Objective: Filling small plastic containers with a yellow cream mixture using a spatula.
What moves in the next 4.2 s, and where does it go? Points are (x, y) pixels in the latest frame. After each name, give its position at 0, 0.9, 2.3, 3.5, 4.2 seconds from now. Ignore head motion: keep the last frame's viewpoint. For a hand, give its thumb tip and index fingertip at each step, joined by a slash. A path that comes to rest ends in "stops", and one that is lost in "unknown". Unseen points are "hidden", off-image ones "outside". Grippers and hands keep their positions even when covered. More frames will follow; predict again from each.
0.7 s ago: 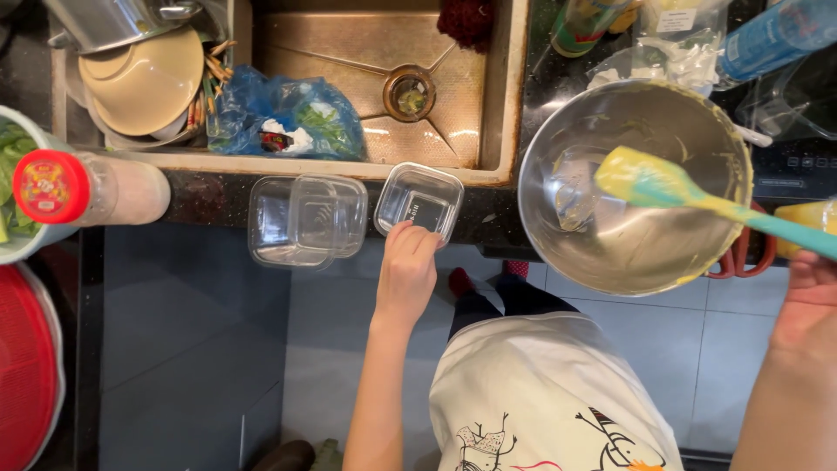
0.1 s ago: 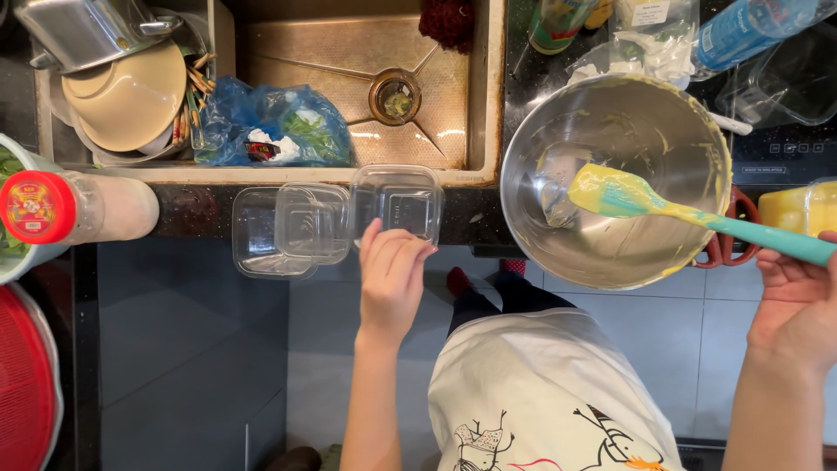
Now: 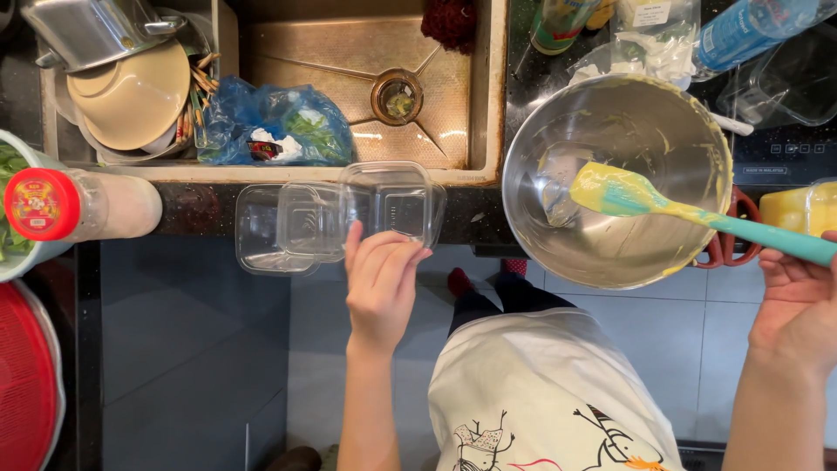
teal silicone spatula: (693, 215) (699, 212) (698, 215) (695, 216) (691, 233)
clear square plastic container: (387, 205) (400, 209) (404, 209) (398, 210) (394, 208)
left hand: (421, 247)/(416, 246) (409, 260)/(419, 234) (417, 255)/(425, 236) (411, 252)/(419, 246) (410, 256)/(419, 237)
right hand: (835, 274)/(813, 259) outside/(820, 255) outside/(820, 257) (835, 270)/(813, 257) (811, 256)/(781, 255)

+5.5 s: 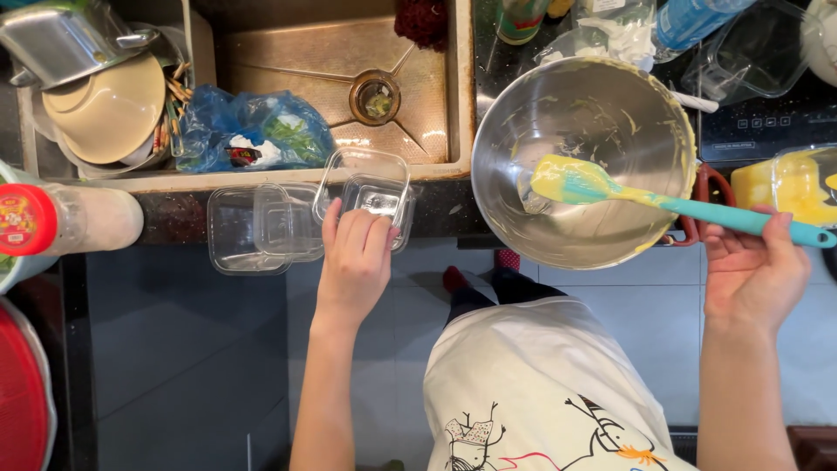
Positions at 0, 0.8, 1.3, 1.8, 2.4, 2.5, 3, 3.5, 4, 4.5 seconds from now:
teal silicone spatula: (664, 203) outside outside outside outside outside outside outside outside outside
clear square plastic container: (362, 194) (596, 270) (812, 332) (753, 317) (769, 325) (773, 327) (778, 328) (777, 327) (750, 282) outside
left hand: (393, 230)/(390, 226) (597, 287)/(572, 300) outside/(772, 280) (770, 363)/(733, 261) (752, 371)/(759, 273) (754, 372)/(763, 274) (758, 371)/(763, 275) (754, 378)/(763, 277) (754, 333)/(712, 237) outside/(825, 212)

